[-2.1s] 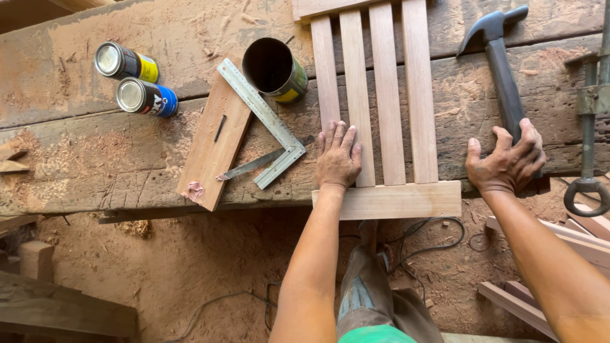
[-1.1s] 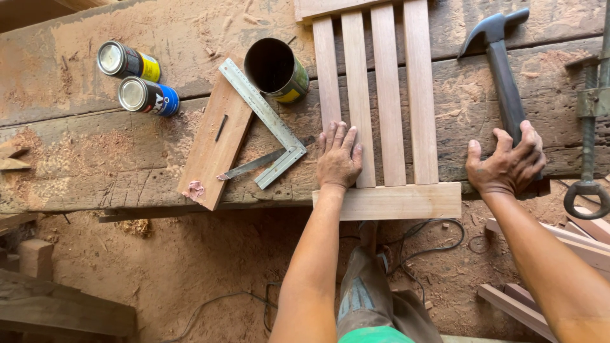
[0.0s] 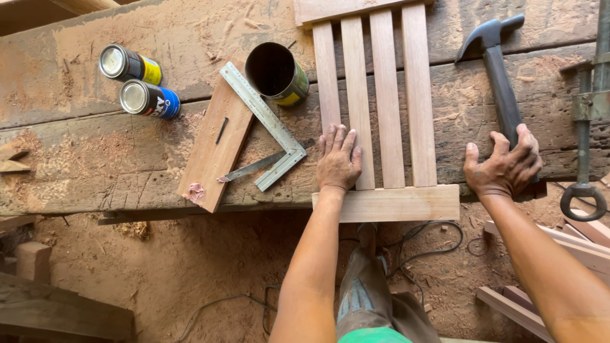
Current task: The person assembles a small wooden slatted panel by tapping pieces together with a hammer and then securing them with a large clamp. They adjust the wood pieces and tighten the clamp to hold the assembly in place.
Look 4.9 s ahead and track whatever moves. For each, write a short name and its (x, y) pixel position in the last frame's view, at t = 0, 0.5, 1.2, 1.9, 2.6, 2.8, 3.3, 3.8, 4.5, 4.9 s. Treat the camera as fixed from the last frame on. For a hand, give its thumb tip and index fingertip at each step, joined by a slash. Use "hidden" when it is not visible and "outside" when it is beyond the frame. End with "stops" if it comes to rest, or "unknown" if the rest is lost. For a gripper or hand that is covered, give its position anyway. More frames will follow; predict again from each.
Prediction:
claw hammer with dark handle: (502, 93) (502, 93) (502, 93) (502, 93) (502, 93) (502, 93) (501, 92) (430, 18) (402, 21) (363, 29)
left hand: (358, 147)/(352, 131) (359, 147)/(352, 131) (358, 148)/(352, 131) (360, 148)/(353, 132) (369, 150)/(352, 129) (375, 155)/(344, 128) (378, 159)/(347, 132) (379, 161)/(353, 136) stops
right hand: (473, 145)/(496, 134) (473, 144)/(496, 135) (473, 145)/(496, 135) (475, 145)/(498, 134) (483, 146)/(514, 132) (488, 147)/(527, 131) (504, 136)/(528, 127) (438, 59)/(440, 64) (414, 55)/(423, 67) (381, 63)/(391, 76)

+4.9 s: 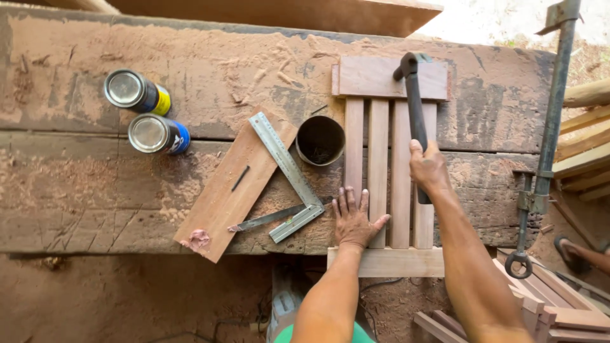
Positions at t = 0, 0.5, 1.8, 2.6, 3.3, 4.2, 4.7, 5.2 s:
claw hammer with dark handle: (417, 119) (447, 179) (486, 261) (377, 148) (391, 149) (494, 192) (490, 139) (491, 137)
left hand: (388, 218)/(366, 192) (389, 218)/(366, 192) (377, 124)/(377, 106) (340, 84)/(321, 78) (342, 85)/(322, 79) (406, 158)/(389, 115) (403, 170)/(381, 132) (403, 170)/(383, 128)
right hand: (413, 143)/(415, 153) (442, 201)/(433, 214) (452, 240)/(446, 235) (367, 161)/(378, 145) (377, 163)/(388, 149) (430, 220)/(442, 197) (418, 175)/(420, 157) (417, 169)/(419, 156)

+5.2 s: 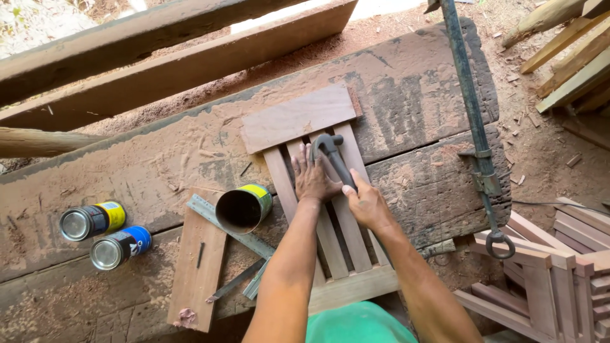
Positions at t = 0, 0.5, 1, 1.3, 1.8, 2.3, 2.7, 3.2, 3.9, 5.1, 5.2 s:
claw hammer with dark handle: (348, 181) (369, 222) (344, 198) (342, 206) (431, 243) (437, 213) stops
left hand: (346, 185)/(316, 150) (350, 191)/(321, 160) (359, 228)/(343, 201) (357, 228)/(343, 199) (357, 224)/(344, 195) (337, 290)/(331, 281) outside/(347, 342) outside unknown
right hand: (346, 190)/(350, 172) (370, 209)/(370, 218) (347, 194)/(357, 189) (347, 202)/(355, 195) (431, 245)/(441, 225) (421, 214)/(434, 186) (418, 215)/(432, 189) (418, 214)/(432, 190) (413, 213)/(427, 189) (422, 203)/(438, 179) (421, 201)/(437, 178)

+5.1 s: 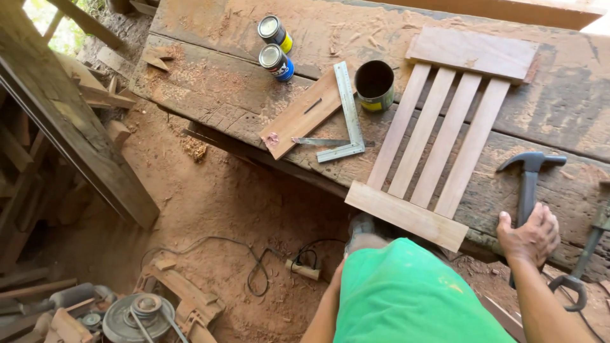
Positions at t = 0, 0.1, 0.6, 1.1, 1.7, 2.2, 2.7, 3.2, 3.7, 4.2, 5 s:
left hand: (347, 263)/(347, 269) (341, 244)/(341, 250) (322, 192)/(318, 190) (327, 195)/(329, 189) (311, 215)/(306, 213) (325, 224)/(323, 215) (359, 221)/(370, 190) (359, 204)/(378, 186) (357, 203)/(377, 186) (354, 206)/(375, 185) (355, 209)/(374, 184)
right hand: (505, 216)/(541, 205) (505, 214)/(541, 204) (493, 252)/(508, 247) (415, 319)/(400, 298) (468, 275)/(458, 266) (427, 241)/(443, 213) (427, 246)/(444, 219) (416, 245)/(449, 224) (430, 235)/(458, 225) (427, 237)/(462, 227) (424, 235)/(460, 225)

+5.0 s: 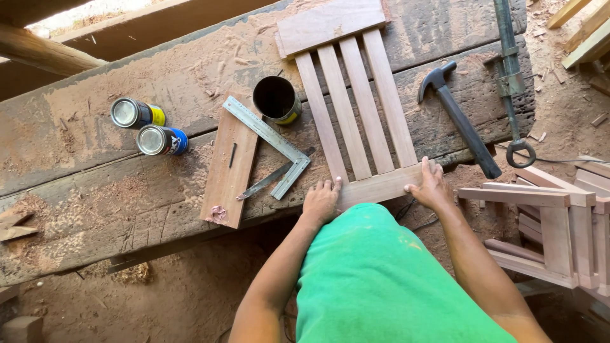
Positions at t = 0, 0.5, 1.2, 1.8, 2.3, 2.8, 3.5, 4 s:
claw hammer with dark handle: (460, 120) (460, 120) (460, 120) (460, 120) (460, 120) (458, 121) (467, 30) (467, 30)
long metal bar clamp: (509, 55) (509, 55) (509, 55) (509, 55) (509, 55) (509, 55) (509, 55) outside
left hand: (340, 214)/(338, 180) (340, 214)/(338, 180) (340, 214)/(339, 181) (340, 214)/(338, 182) (338, 211)/(344, 186) (340, 204)/(348, 182) (365, 204)/(360, 179) (403, 185)/(394, 171)
right hand: (409, 190)/(426, 160) (408, 189)/(425, 159) (409, 191)/(427, 160) (409, 189)/(426, 159) (404, 194)/(423, 164) (470, 164)/(495, 153) (501, 50)/(515, 57) (506, 43)/(508, 50)

